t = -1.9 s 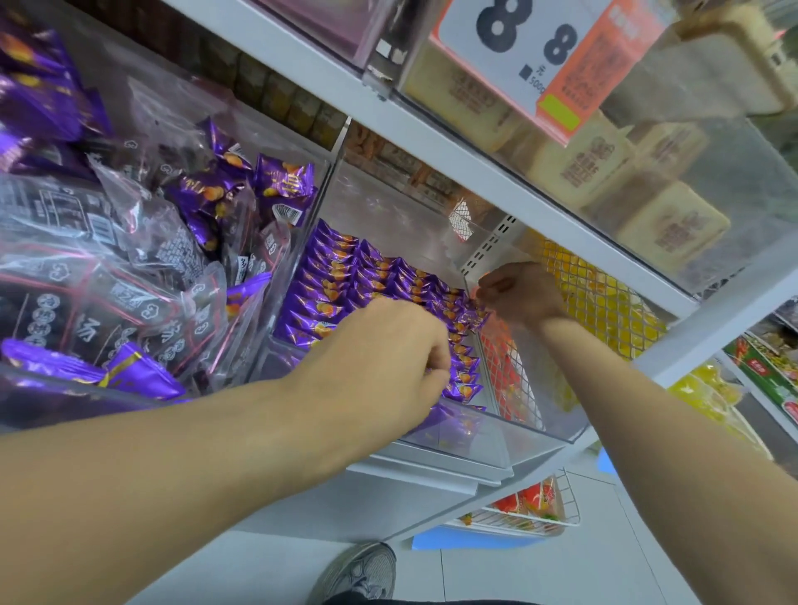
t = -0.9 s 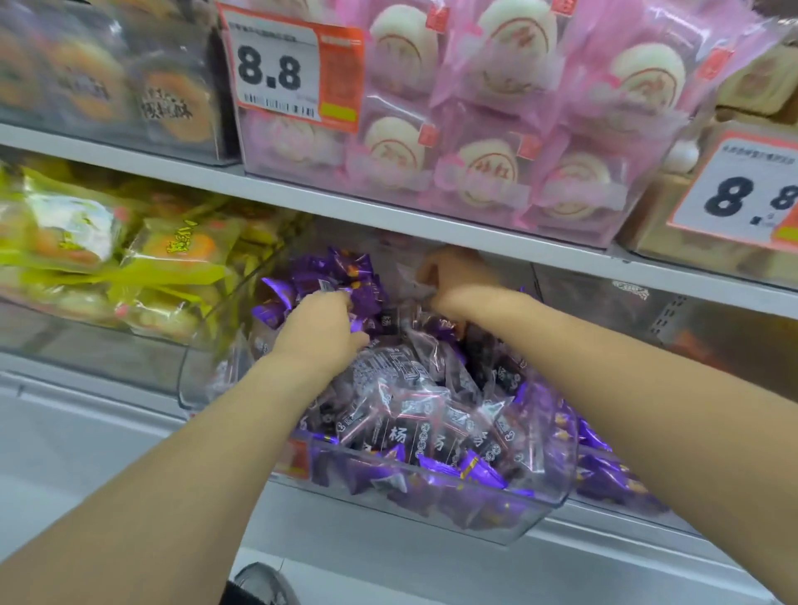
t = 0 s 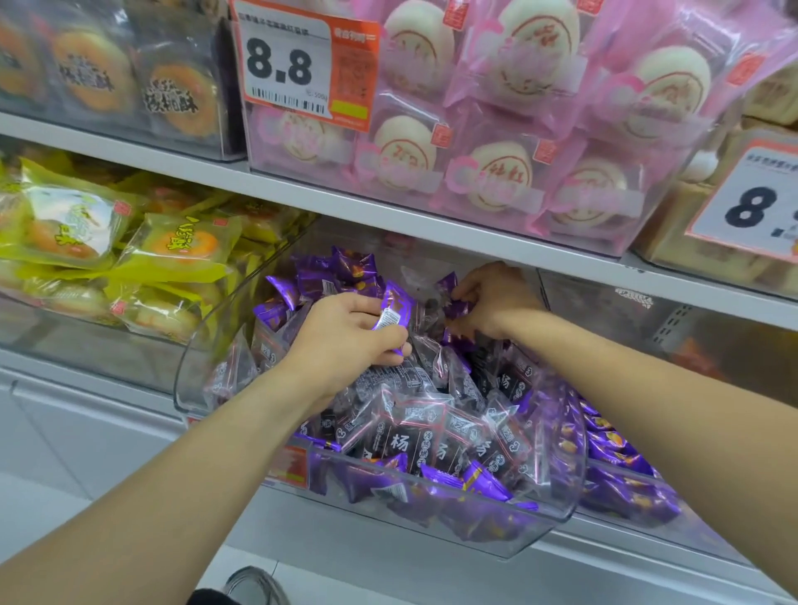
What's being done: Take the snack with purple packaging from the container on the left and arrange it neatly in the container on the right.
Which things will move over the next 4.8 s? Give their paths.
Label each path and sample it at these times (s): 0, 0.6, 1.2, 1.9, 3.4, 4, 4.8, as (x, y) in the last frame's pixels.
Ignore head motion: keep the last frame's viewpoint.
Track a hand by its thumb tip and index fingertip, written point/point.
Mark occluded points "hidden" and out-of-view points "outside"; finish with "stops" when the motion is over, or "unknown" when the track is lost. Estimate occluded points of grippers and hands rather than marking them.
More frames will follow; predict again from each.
purple snack packet: (394, 314) (457, 337) (554, 367) (603, 356) (748, 404) (703, 397) (690, 406)
purple snack packet: (455, 303) (528, 362) (628, 379) (649, 367) (760, 399) (713, 397) (695, 405)
left hand: (401, 334)/(388, 314) (453, 337)/(467, 347) (568, 370)/(558, 361) (618, 330)/(602, 354) (764, 477)/(735, 425) (719, 506)/(698, 497) (724, 503)/(697, 494)
right hand: (447, 330)/(454, 302) (536, 351)/(525, 340) (627, 409)/(617, 366) (664, 413)/(638, 364) (758, 434)/(756, 402) (732, 431)/(714, 387) (711, 436)/(711, 405)

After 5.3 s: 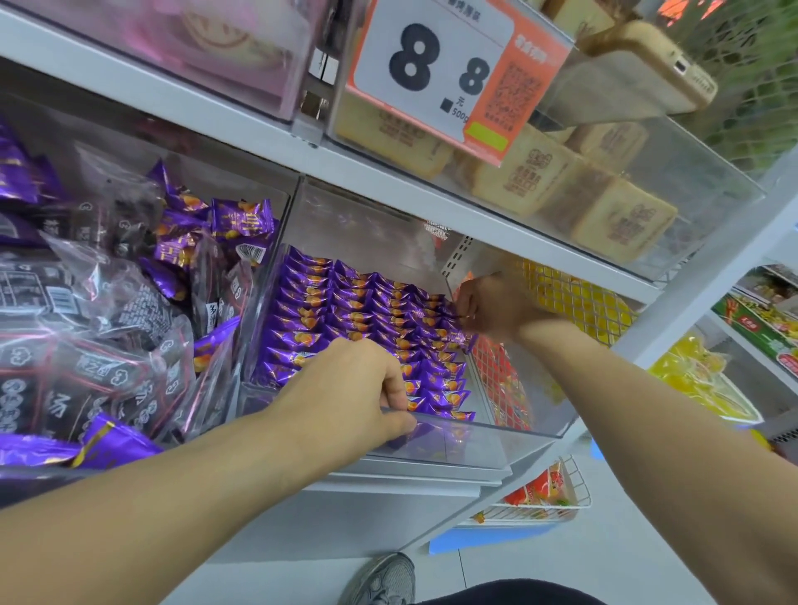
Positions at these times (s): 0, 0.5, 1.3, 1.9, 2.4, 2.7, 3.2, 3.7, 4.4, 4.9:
purple snack packet: hidden hidden (164, 207) (112, 262) (225, 248) (331, 291) (300, 264) (323, 278) (380, 309) (409, 304)
purple snack packet: (243, 220) (243, 220) (206, 180) (226, 270) (322, 307) (393, 288) (400, 312) (405, 294) (391, 323) (418, 320)
left hand: (419, 418)/(400, 412) (186, 280)/(178, 269) (180, 221)/(166, 185) (111, 258)/(144, 249) (224, 280)/(256, 215) (298, 294)/(339, 265) (320, 308)/(298, 269) (343, 322)/(361, 285) (405, 281)/(405, 324) (429, 289)/(438, 312)
right hand: (463, 331)/(464, 316) (256, 279)/(271, 271) (189, 193)/(227, 188) (218, 267)/(216, 258) (303, 334)/(291, 297) (370, 314)/(354, 279) (381, 334)/(374, 307) (386, 342)/(389, 297) (362, 398)/(393, 333) (415, 358)/(403, 319)

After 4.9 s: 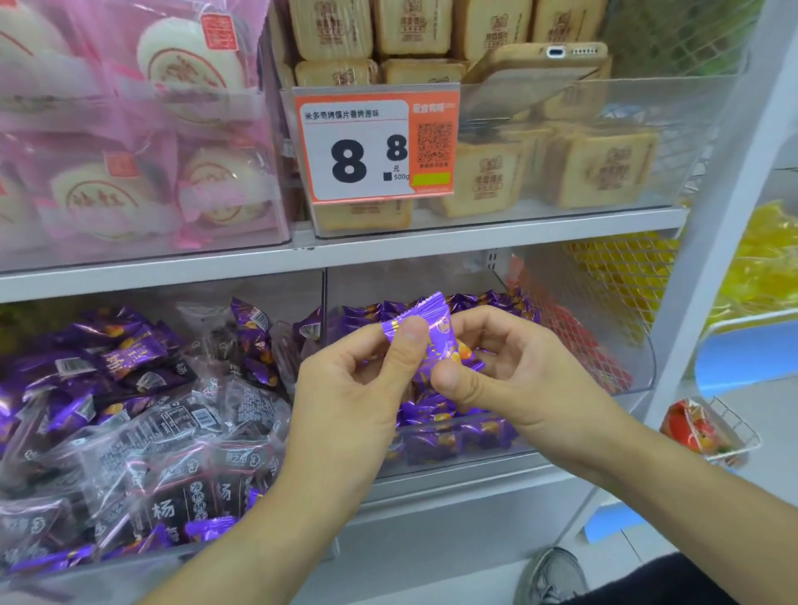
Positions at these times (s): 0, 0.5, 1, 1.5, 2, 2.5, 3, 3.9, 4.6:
purple snack packet: (420, 334) (501, 301) (523, 317) (516, 318) (517, 324) (515, 324) (517, 322) hidden hidden
purple snack packet: (434, 343) (506, 294) (527, 313) (518, 313) (518, 318) (515, 318) (517, 316) hidden hidden
purple snack packet: (252, 324) (252, 324) (252, 324) (252, 324) (252, 324) (252, 324) (252, 324) (252, 324) (187, 325)
left hand: (424, 321)/(447, 330) (496, 427)/(483, 387) (458, 415)/(465, 410) (463, 412)/(467, 408) (462, 411)/(468, 408) (462, 410)/(469, 406) (460, 412)/(466, 409) (178, 384)/(175, 365) (162, 361)/(150, 342)
right hand: (436, 377)/(430, 343) (516, 322)/(513, 292) (535, 324)/(512, 299) (528, 345)/(519, 321) (523, 344)/(538, 329) (533, 344)/(540, 331) (531, 340)/(538, 327) (241, 365)/(229, 357) (195, 334)/(195, 324)

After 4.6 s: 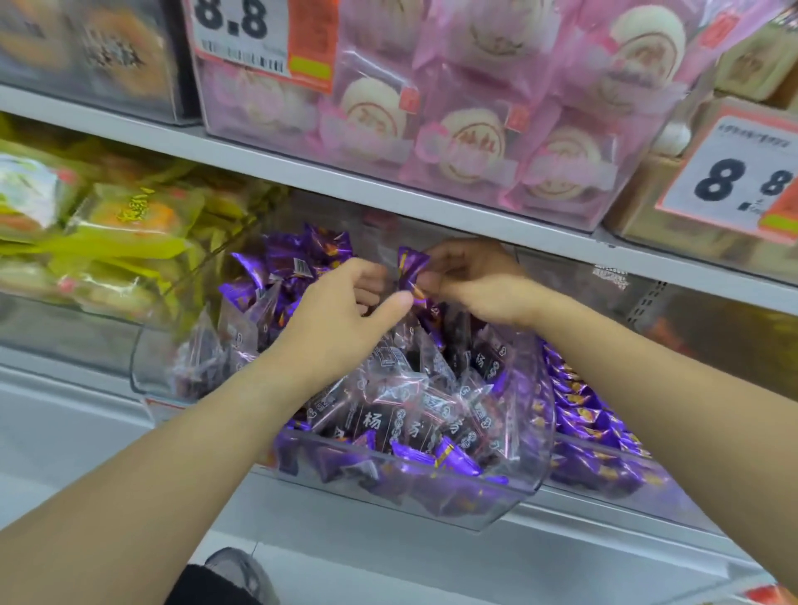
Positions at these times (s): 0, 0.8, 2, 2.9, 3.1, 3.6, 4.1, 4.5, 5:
purple snack packet: (411, 271) (371, 297) (589, 369) (670, 414) (693, 396) (723, 386) (691, 405) (692, 406) (721, 425)
purple snack packet: hidden (438, 283) (669, 385) (693, 435) (720, 400) (754, 391) (712, 411) (712, 410) (732, 421)
left hand: (408, 295)/(392, 274) (388, 300)/(386, 296) (648, 417)/(624, 377) (724, 446)/(706, 419) (748, 441)/(718, 396) (795, 420)/(747, 384) (703, 415)/(716, 400) (703, 413)/(718, 400) (740, 465)/(698, 454)
right hand: (415, 280)/(417, 272) (457, 269)/(452, 273) (670, 419)/(647, 383) (747, 391)/(715, 362) (763, 425)/(716, 365) (751, 445)/(741, 373) (718, 438)/(719, 403) (705, 447)/(695, 393) (750, 436)/(715, 407)

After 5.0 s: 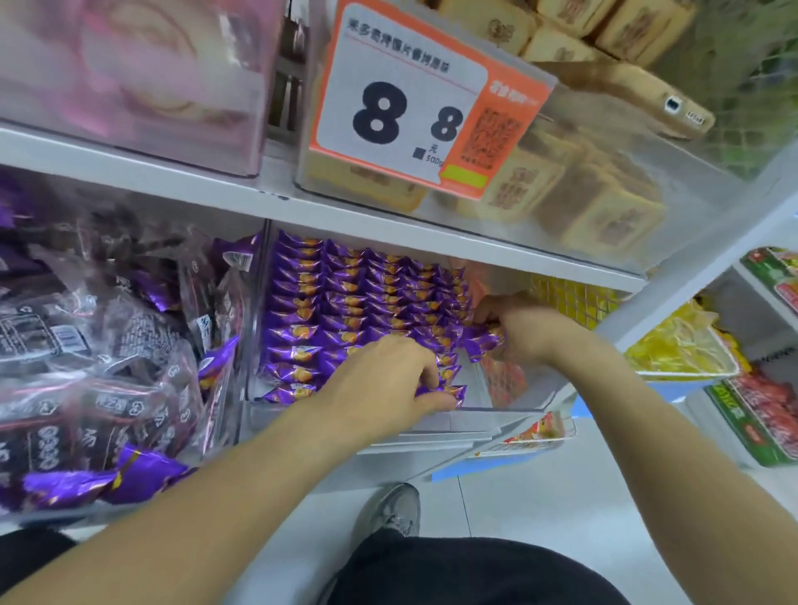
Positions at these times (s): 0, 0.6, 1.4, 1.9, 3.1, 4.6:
purple snack packet: (478, 341) (463, 352) (465, 333) (462, 345) (454, 348) hidden
purple snack packet: (484, 338) (469, 348) (471, 331) (467, 341) (459, 344) hidden
left hand: (456, 399)/(434, 389) (446, 361)/(426, 369) (435, 367)/(424, 352) (435, 366)/(427, 352) (442, 369)/(433, 344) (51, 327)/(68, 317)
right hand: (493, 350)/(475, 326) (479, 345)/(457, 337) (491, 329)/(467, 318) (477, 364)/(489, 345) (467, 348)/(469, 338) (147, 294)/(142, 264)

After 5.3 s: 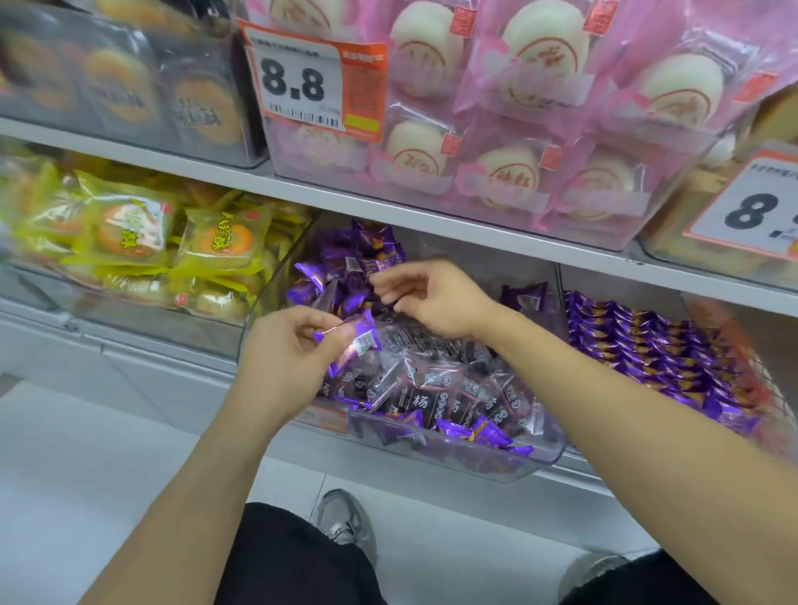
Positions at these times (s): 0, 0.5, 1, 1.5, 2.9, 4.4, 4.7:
purple snack packet: (352, 341) (328, 337) (553, 358) (661, 410) (710, 451) (748, 417) (723, 424)
purple snack packet: hidden (385, 282) (597, 337) (758, 399) (777, 457) (762, 416) (730, 420)
left hand: (358, 327)/(347, 335) (332, 334)/(334, 332) (572, 364)/(570, 349) (667, 431)/(660, 403) (732, 423)/(701, 456) (712, 462)/(696, 452) (714, 459)/(691, 449)
right hand: (409, 307)/(377, 287) (388, 284)/(397, 287) (599, 367)/(575, 333) (794, 433)/(774, 412) (778, 471)/outside (786, 435)/(750, 399) (754, 442)/(728, 416)

